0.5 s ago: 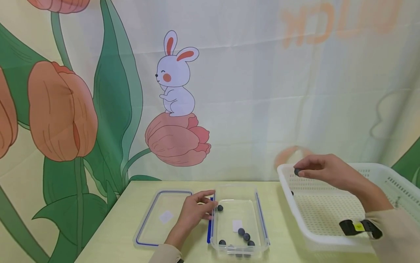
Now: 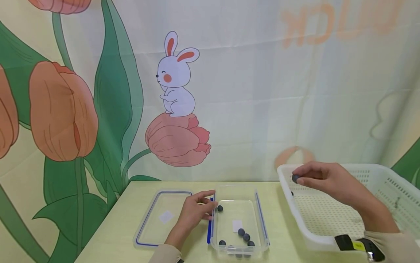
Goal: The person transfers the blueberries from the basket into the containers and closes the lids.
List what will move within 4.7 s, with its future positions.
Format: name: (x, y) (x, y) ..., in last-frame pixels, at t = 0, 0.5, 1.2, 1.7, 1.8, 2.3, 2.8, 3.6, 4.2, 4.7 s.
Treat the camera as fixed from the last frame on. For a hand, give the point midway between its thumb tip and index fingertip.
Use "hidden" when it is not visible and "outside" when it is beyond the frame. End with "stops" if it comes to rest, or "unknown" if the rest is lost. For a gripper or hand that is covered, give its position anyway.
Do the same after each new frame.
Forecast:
dark blueberry: (295, 178) (282, 186) (254, 214) (244, 229) (244, 230) (219, 231) stops
right hand: (289, 174) (277, 182) (250, 209) (241, 224) (240, 225) (241, 224) (246, 212) (276, 178) (282, 171) (284, 174)

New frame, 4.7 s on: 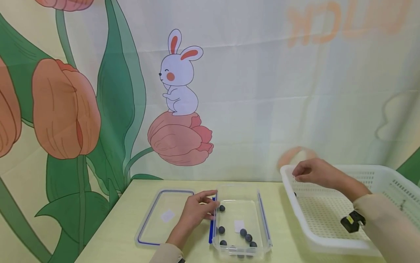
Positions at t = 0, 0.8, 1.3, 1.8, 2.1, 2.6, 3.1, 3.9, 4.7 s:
dark blueberry: (295, 194) (295, 194) (296, 190) (296, 186) (296, 184) (298, 167) (294, 170) (270, 193) (257, 231)
right hand: (287, 174) (287, 187) (289, 192) (290, 191) (288, 180) (290, 166) (287, 167) (266, 190) (254, 226)

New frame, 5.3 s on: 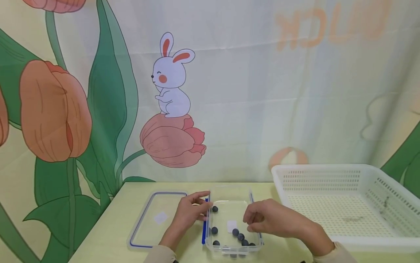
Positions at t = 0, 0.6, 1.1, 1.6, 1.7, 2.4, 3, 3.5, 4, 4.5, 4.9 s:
clear lid with blue seal: (160, 218) (160, 218) (160, 218) (160, 218) (160, 218) (152, 215) (170, 192) (199, 186) (224, 180) (227, 169) (230, 179)
left hand: (211, 193) (199, 182) (170, 185) (152, 192) (151, 195) (142, 198) (154, 180) (180, 173) (197, 167) (205, 171) (209, 175)
right hand: (243, 221) (222, 200) (190, 198) (179, 205) (179, 208) (178, 205) (196, 182) (224, 176) (248, 166) (251, 166) (250, 170)

